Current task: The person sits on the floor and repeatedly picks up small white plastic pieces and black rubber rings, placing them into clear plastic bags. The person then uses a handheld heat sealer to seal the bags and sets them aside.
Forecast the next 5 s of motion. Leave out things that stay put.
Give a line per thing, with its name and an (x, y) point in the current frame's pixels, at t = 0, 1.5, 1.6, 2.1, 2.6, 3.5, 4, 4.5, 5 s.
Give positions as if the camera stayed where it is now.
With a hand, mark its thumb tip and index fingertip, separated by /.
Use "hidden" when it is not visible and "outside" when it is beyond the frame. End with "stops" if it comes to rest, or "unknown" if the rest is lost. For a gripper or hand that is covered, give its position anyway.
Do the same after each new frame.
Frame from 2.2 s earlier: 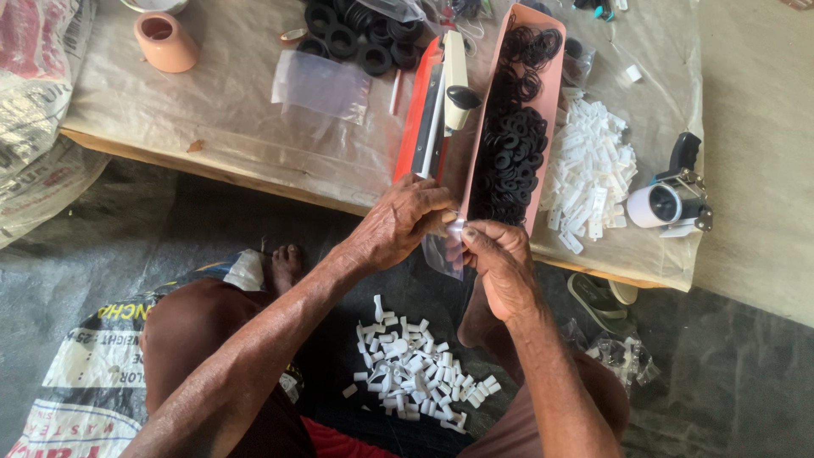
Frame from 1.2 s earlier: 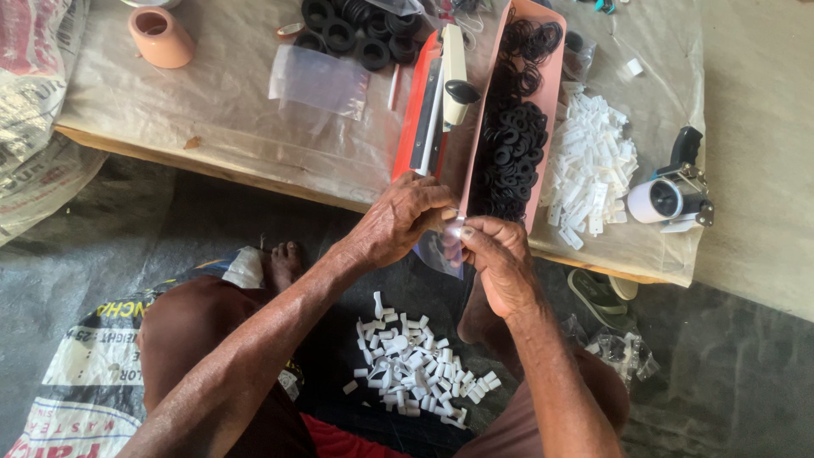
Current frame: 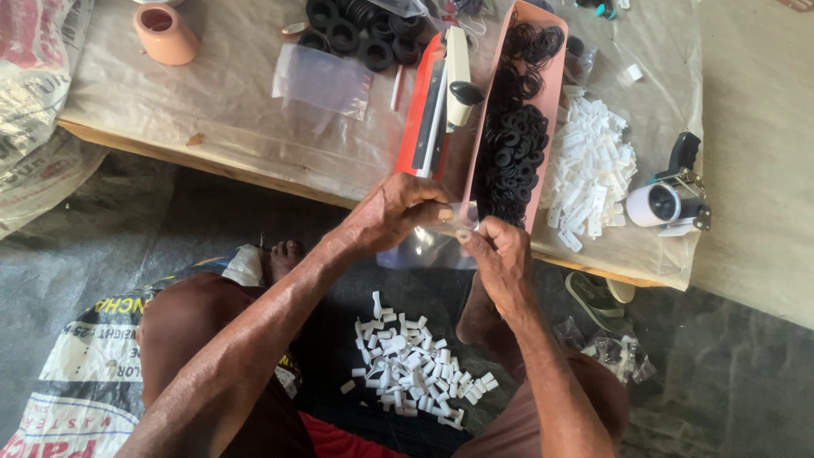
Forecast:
small clear plastic bag: (430, 243) (450, 231) (448, 234) (449, 225) (437, 241) (432, 251) (434, 253) (430, 259) (441, 253)
left hand: (445, 213)/(446, 207) (455, 205)/(454, 201) (454, 207)/(453, 201) (469, 219)/(459, 178) (454, 218)/(462, 214) (456, 226)/(458, 217) (459, 224)/(456, 216) (468, 220)/(460, 217) (462, 218)/(461, 214)
right hand: (458, 233)/(468, 251) (445, 256)/(456, 261) (449, 249)/(454, 252) (477, 231)/(466, 245) (463, 237)/(461, 239) (462, 238)/(461, 235) (459, 230)/(468, 241) (464, 229)/(472, 252) (464, 229)/(470, 235)

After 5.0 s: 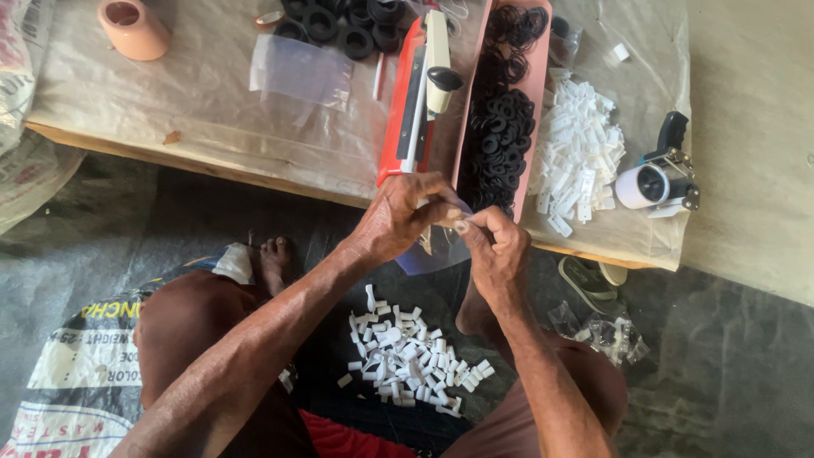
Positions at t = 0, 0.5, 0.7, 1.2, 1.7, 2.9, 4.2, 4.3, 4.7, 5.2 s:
small clear plastic bag: (435, 247) (442, 243) (437, 241) (438, 235) (433, 240) (433, 250) (476, 216) stops
right hand: (457, 221)/(464, 227) (458, 220)/(466, 237) (458, 225)/(461, 230) (447, 227)/(458, 234) (447, 233)/(445, 231) (438, 230)/(433, 233) (444, 234)/(439, 229) (449, 233)/(442, 227) (446, 222)/(450, 216) (447, 227)/(445, 235)

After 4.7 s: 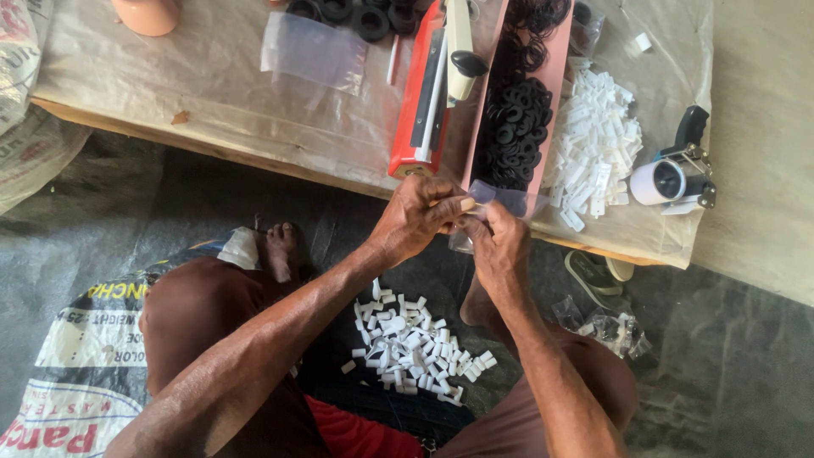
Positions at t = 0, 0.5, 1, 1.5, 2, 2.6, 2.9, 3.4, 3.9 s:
small clear plastic bag: (492, 204) (488, 204) (487, 198) (496, 200) (489, 203) (489, 201) (467, 189) (441, 191) hidden
left hand: (469, 200)/(467, 212) (470, 197)/(466, 213) (469, 198)/(461, 207) (466, 192)/(469, 210) (453, 197)/(454, 206) (444, 230)/(464, 171) (430, 230)/(449, 216) (431, 191)/(438, 183) (411, 208)/(412, 204)
right hand: (458, 213)/(462, 207) (459, 218)/(456, 226) (461, 217)/(465, 224) (460, 218)/(470, 226) (468, 220)/(465, 226) (465, 213)/(456, 220) (453, 217)/(454, 228) unknown

